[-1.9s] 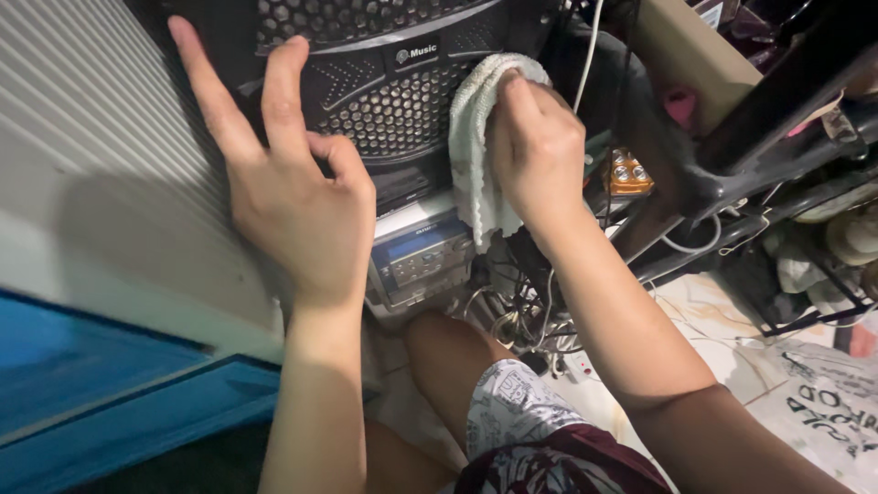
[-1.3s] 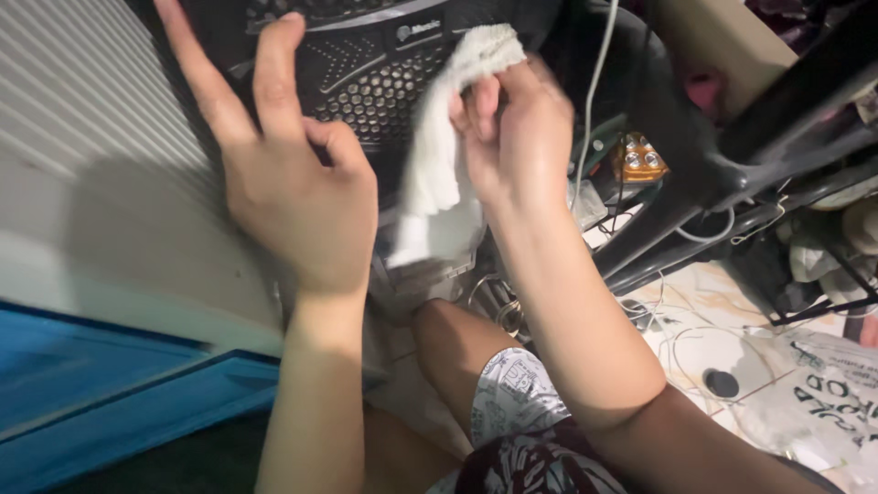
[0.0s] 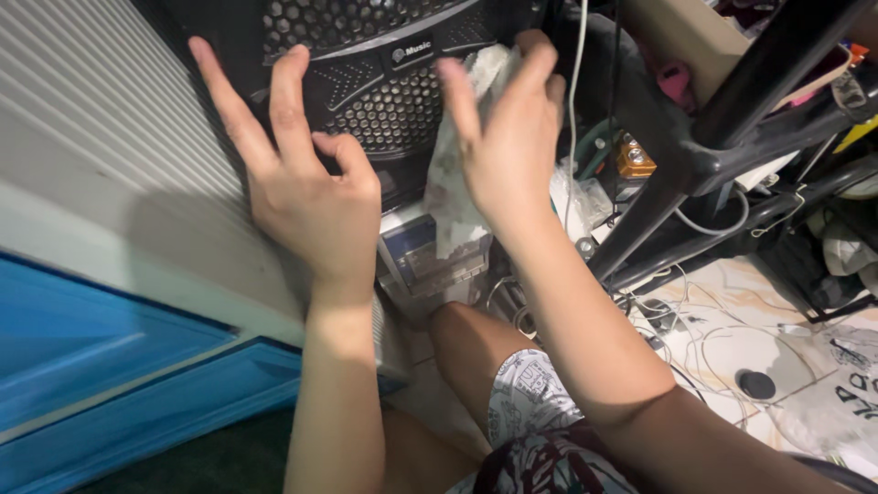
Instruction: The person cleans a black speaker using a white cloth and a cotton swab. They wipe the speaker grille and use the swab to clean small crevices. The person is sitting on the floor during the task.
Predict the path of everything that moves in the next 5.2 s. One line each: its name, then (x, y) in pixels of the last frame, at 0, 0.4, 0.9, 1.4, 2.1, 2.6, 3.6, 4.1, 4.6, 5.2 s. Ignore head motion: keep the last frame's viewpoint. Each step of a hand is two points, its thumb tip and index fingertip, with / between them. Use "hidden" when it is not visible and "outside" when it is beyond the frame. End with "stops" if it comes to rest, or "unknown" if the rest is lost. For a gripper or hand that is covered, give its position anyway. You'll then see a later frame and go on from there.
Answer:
white cloth: (460, 151) (475, 151) (477, 166) (491, 168) (488, 187) (517, 253) (875, 357) outside outside (873, 490)
left hand: (313, 161)/(301, 65) (316, 155)/(308, 60) (314, 155)/(312, 58) (315, 150)/(318, 58) (320, 147)/(316, 62) (324, 162)/(324, 66) (876, 373)/outside outside outside outside
right hand: (454, 71)/(524, 35) (501, 86)/(528, 47) (490, 84)/(513, 70) (492, 74)/(509, 78) (514, 83)/(494, 84) (530, 214)/(520, 179) (839, 386)/outside outside outside outside

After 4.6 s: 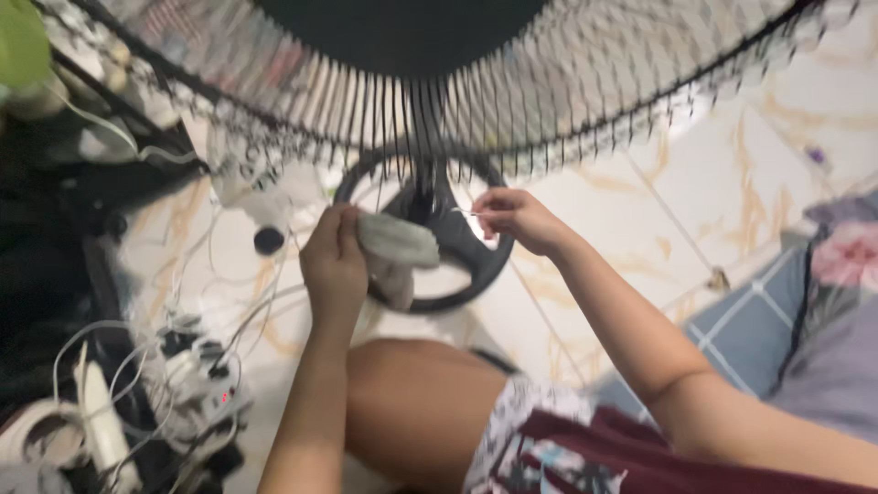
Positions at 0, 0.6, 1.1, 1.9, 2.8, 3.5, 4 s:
white cloth: (394, 251) (331, 282) (352, 308) (232, 353) (220, 448) (209, 424) (202, 420)
translucent plastic bag with small items: hidden hidden (551, 264) (278, 332) (256, 322) (264, 321) (267, 323)
left hand: (352, 218)/(362, 217) (346, 259)/(321, 238) (338, 262)/(344, 258) (219, 276)/(210, 262) (215, 434)/(217, 418) (214, 429)/(186, 388) (210, 426)/(176, 400)
right hand: (485, 213)/(479, 207) (522, 172)/(537, 171) (528, 220)/(525, 233) (315, 309)/(298, 282) (318, 312)/(278, 303) (289, 269)/(264, 263) (321, 315)/(281, 313)

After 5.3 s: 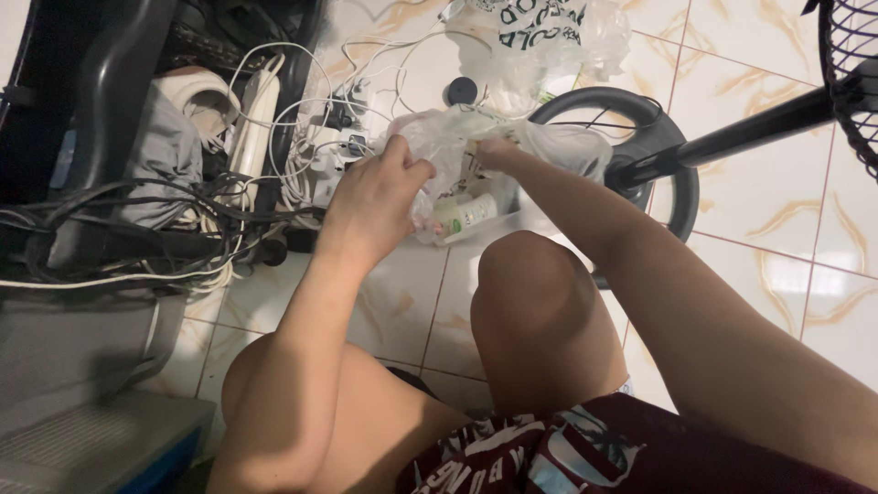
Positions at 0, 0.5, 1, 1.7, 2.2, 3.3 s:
white cloth: (421, 209) hidden hidden hidden (482, 157) (365, 86)
translucent plastic bag with small items: (483, 176) (489, 175) (477, 172) (482, 162) (554, 163) (493, 61)
long thin swab stick: hidden hidden hidden hidden (549, 117) (437, 89)
left hand: (416, 210)/(430, 173) (433, 215)/(449, 182) (447, 221)/(457, 187) (449, 211)/(465, 169) (498, 84)/(502, 25) outside
right hand: (479, 159)/(472, 154) (507, 208)/(480, 194) (475, 185)/(477, 184) (481, 176)/(478, 168) (589, 126)/(591, 119) (507, 117)/(504, 118)

